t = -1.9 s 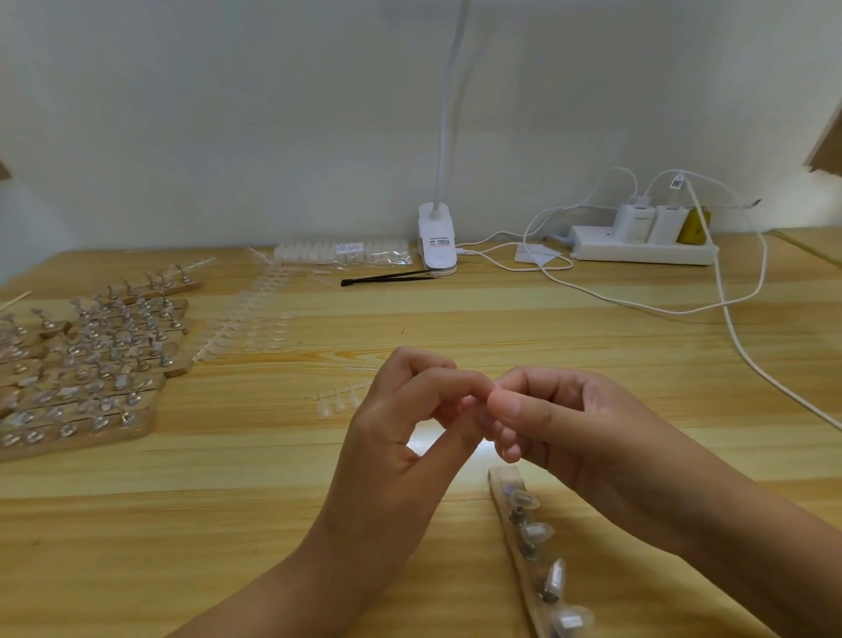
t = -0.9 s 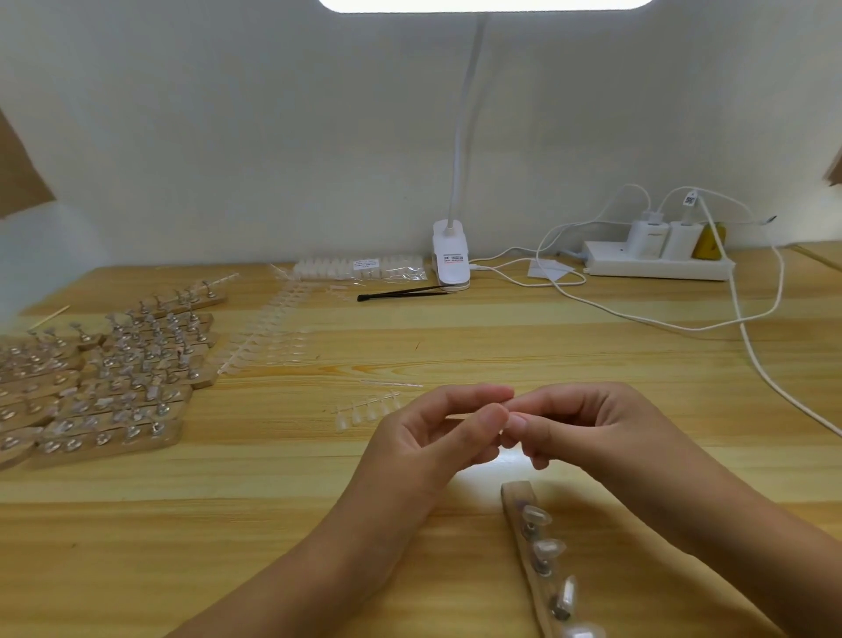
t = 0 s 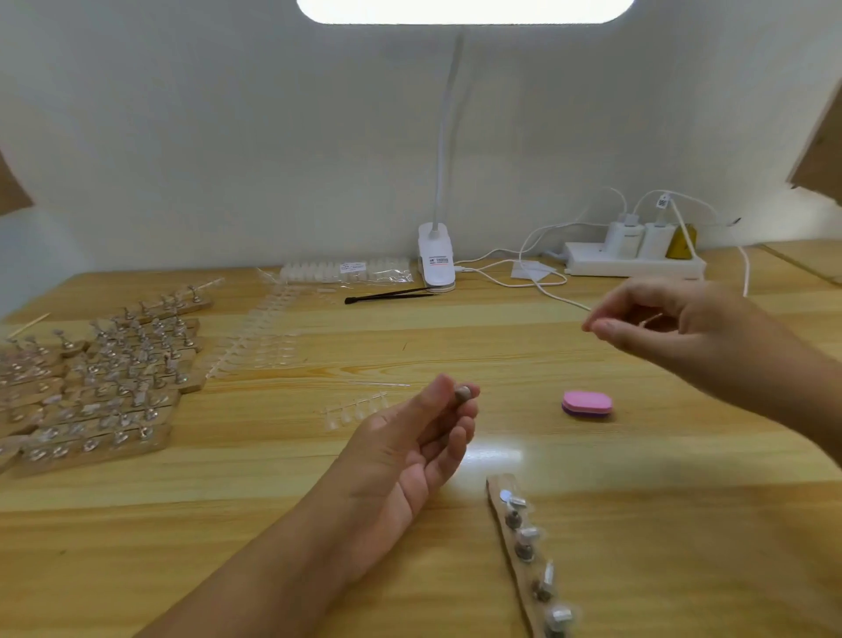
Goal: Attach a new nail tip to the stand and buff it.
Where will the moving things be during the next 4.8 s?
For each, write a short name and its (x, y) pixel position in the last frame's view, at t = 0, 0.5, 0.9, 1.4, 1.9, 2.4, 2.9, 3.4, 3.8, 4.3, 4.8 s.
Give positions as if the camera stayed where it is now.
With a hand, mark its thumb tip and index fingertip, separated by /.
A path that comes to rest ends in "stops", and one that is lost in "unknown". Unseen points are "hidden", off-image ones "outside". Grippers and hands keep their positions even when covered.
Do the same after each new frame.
pink and purple nail buffer: (587, 403) (587, 403) (587, 403) (587, 403) (532, 374) (510, 405) (500, 413) (507, 416) stops
metal nail stand with small clear tip: (462, 393) (499, 422) (499, 431) (496, 414) (488, 407) (487, 410) (469, 400) (477, 406) (484, 412) stops
left hand: (454, 385)/(484, 395) (495, 410)/(521, 423) (511, 428)/(523, 437) (497, 423)/(516, 431) (495, 413)/(497, 414) (498, 422)/(500, 425) (483, 409)/(482, 416) (493, 416)/(490, 426) (498, 423)/(496, 427) stops
right hand: (601, 333)/(586, 331) (491, 441)/(477, 425) (497, 431)/(487, 431) (566, 388)/(546, 326) (531, 392)/(525, 354) (531, 420)/(503, 377) (506, 421)/(492, 381) (507, 422)/(491, 389) (524, 418)/(496, 386) stops

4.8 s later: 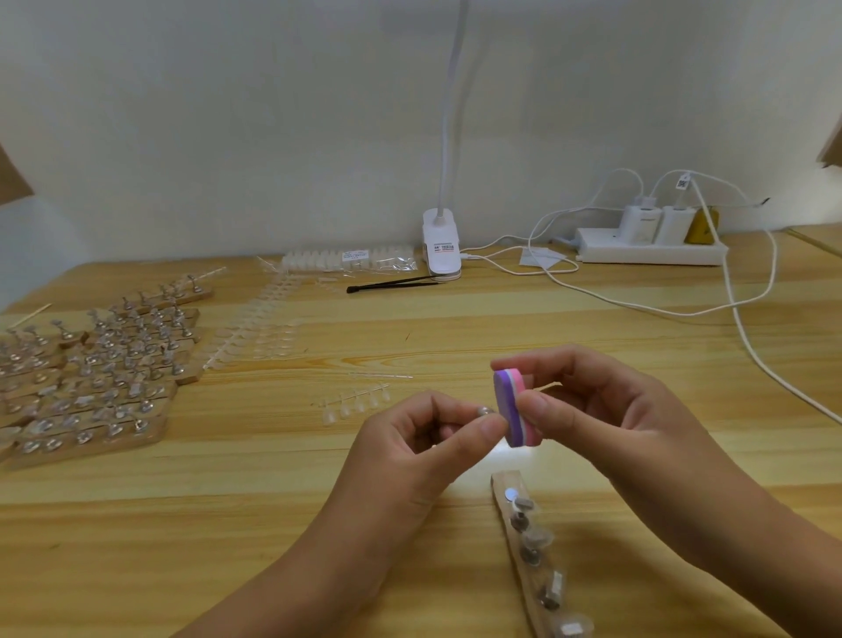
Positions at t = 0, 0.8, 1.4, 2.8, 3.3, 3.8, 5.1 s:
pink and purple nail buffer: (514, 408) (519, 426) (522, 402) (502, 441) (504, 428) (515, 432) (581, 429)
metal nail stand with small clear tip: (484, 413) (493, 425) hidden hidden hidden (482, 412) (530, 432)
left hand: (502, 424)/(498, 426) (519, 443)/(501, 434) (504, 416)/(500, 433) (499, 415)/(495, 428) (493, 409)/(495, 425) (500, 419)/(495, 427) (512, 504)/(506, 480)
right hand: (530, 412)/(497, 375) (534, 413)/(486, 390) (536, 422)/(526, 387) (528, 438)/(509, 408) (519, 436)/(508, 409) (516, 423)/(499, 406) (535, 459)/(521, 443)

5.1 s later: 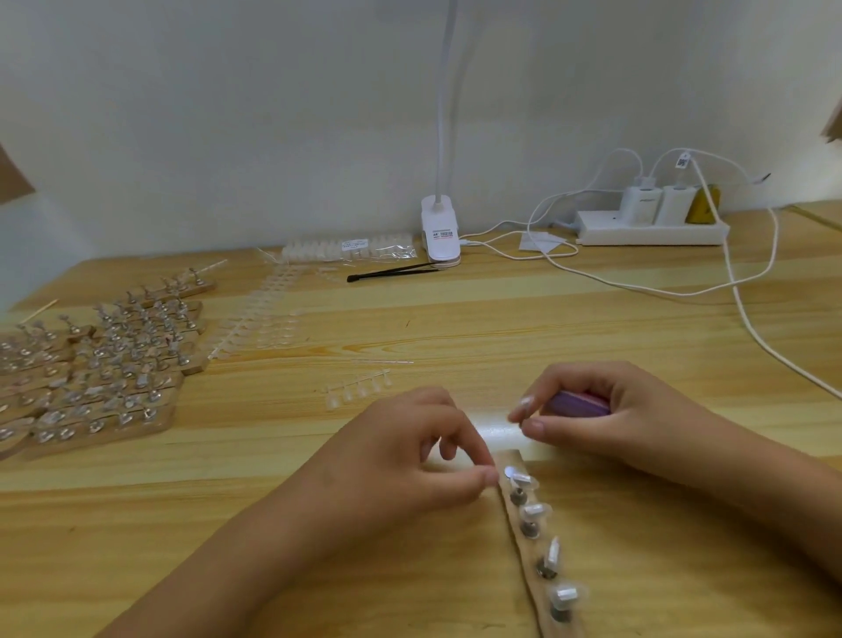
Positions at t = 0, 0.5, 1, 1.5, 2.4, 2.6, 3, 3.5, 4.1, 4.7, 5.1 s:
pink and purple nail buffer: (576, 405) (563, 438) (565, 414) (563, 415) (530, 369) (524, 386) (513, 399) (527, 381) (523, 373) (513, 398) (511, 398)
metal nail stand with small clear tip: (525, 409) (513, 458) (511, 436) stops
metal nail stand with clear tip: (520, 489) (520, 489) (524, 454) (495, 421) (478, 385) (476, 386) (486, 395) (503, 399) (499, 397) (487, 390) (486, 390)
wooden nail stand base strip: (533, 542) (533, 542) (530, 504) stops
left hand: (510, 479)/(504, 457) (509, 492)/(495, 488) (529, 471)/(515, 451) (509, 429)/(494, 429) (471, 371)/(489, 377) (485, 384)/(485, 359) (494, 401)/(497, 383) (503, 403)/(505, 390) (494, 398)/(502, 388) (484, 390)/(495, 386) (481, 389)/(490, 389)
right hand: (531, 436)/(518, 422) (517, 474)/(491, 451) (526, 450)/(515, 427) (519, 455)/(517, 427) (551, 391)/(520, 340) (537, 397)/(514, 345) (523, 400)/(497, 366) (529, 389)/(510, 342) (533, 388)/(512, 338) (529, 404)/(495, 363) (529, 397)/(492, 356)

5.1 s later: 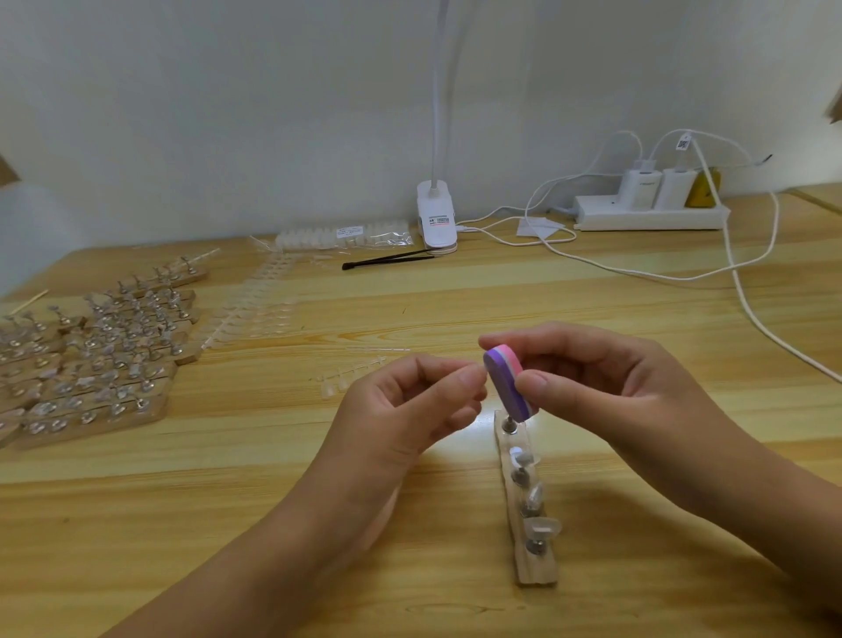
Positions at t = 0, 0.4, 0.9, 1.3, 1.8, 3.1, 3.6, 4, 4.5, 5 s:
pink and purple nail buffer: (509, 383) (512, 374) (513, 381) (509, 380) (515, 376) (514, 397) (532, 409) (537, 403) (530, 354) (513, 376)
metal nail stand with clear tip: (483, 374) (506, 393) (481, 367) (485, 378) (491, 372) hidden hidden hidden (499, 378) (490, 370)
left hand: (478, 374)/(487, 374) (503, 399)/(505, 383) (485, 377)/(490, 371) (487, 384)/(493, 374) (494, 378)/(500, 376) (537, 425)/(523, 411) (545, 436)/(531, 417) (546, 426)/(526, 406) (496, 378)/(507, 373) (497, 372)/(506, 378)
right hand: (527, 382)/(490, 340) (522, 373)/(489, 338) (528, 382)/(487, 344) (531, 385)/(487, 346) (534, 381)/(491, 342) (532, 395)/(477, 375) (531, 400)/(487, 384) (546, 398)/(497, 377) (551, 378)/(534, 338) (527, 392)/(532, 346)

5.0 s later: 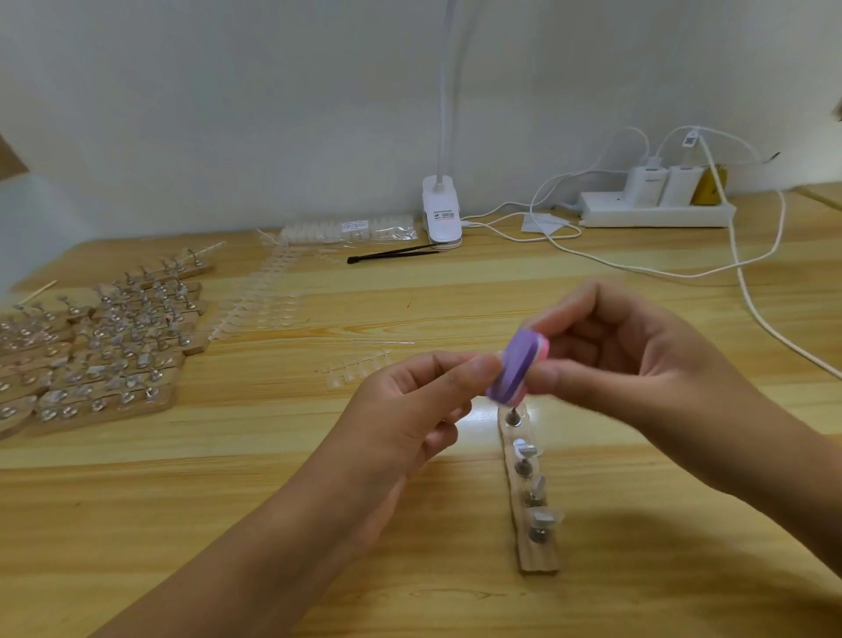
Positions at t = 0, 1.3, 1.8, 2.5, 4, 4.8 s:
pink and purple nail buffer: (518, 367) (524, 382) (530, 373) (539, 350) (528, 388) (536, 341)
metal nail stand with clear tip: (496, 362) (501, 367) (510, 379) (513, 381) (485, 361) (499, 364)
left hand: (503, 363)/(511, 370) (501, 369)/(505, 373) (512, 380)/(513, 382) (517, 382)/(518, 384) (502, 370)/(490, 366) (490, 359)/(509, 356)
right hand: (532, 383)/(537, 339) (543, 384)/(508, 348) (524, 376)/(513, 344) (549, 358)/(524, 322) (526, 390)/(504, 355) (559, 337)/(528, 300)

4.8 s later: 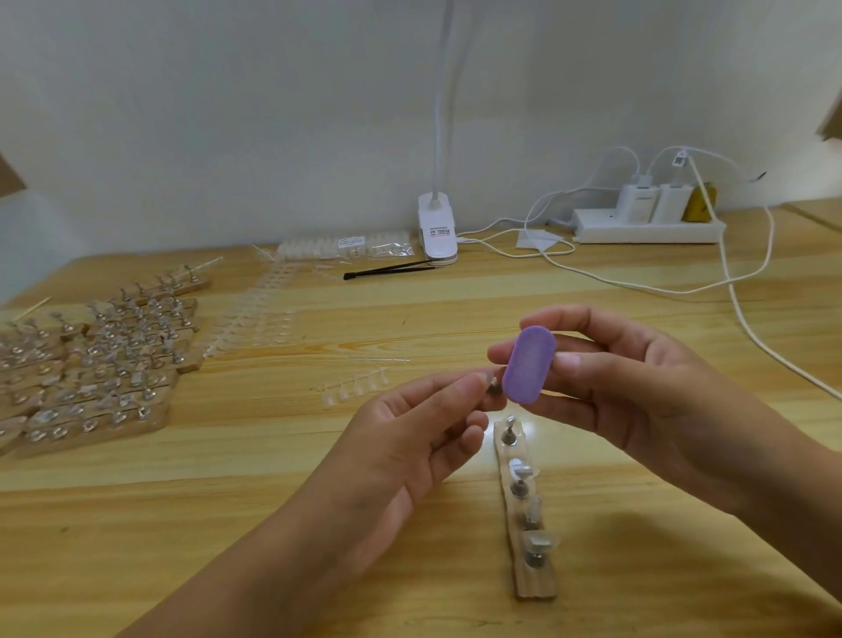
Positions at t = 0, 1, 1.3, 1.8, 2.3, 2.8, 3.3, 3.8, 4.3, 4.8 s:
pink and purple nail buffer: (529, 364) (533, 405) (531, 411) (508, 428) (528, 393) (520, 399) (555, 357) (581, 374) stops
metal nail stand with clear tip: (493, 385) (515, 415) (506, 412) (509, 414) (512, 417) (501, 410) (507, 414) (499, 412) (536, 402) (513, 452)
left hand: (484, 381)/(504, 376) (517, 420)/(518, 418) (510, 422)/(509, 414) (548, 478)/(546, 450) (513, 416)/(514, 417) (504, 407)/(504, 415) (510, 409)/(517, 415) (505, 400)/(519, 418) (501, 418)/(491, 431) (515, 489)/(504, 473)
right hand: (552, 360)/(521, 322) (544, 402)/(505, 363) (541, 402)/(495, 369) (528, 419)/(478, 394) (538, 391)/(506, 354) (526, 395)/(502, 366) (547, 350)/(535, 333) (526, 418)/(499, 386) (540, 412)/(530, 404) (524, 456)/(519, 444)

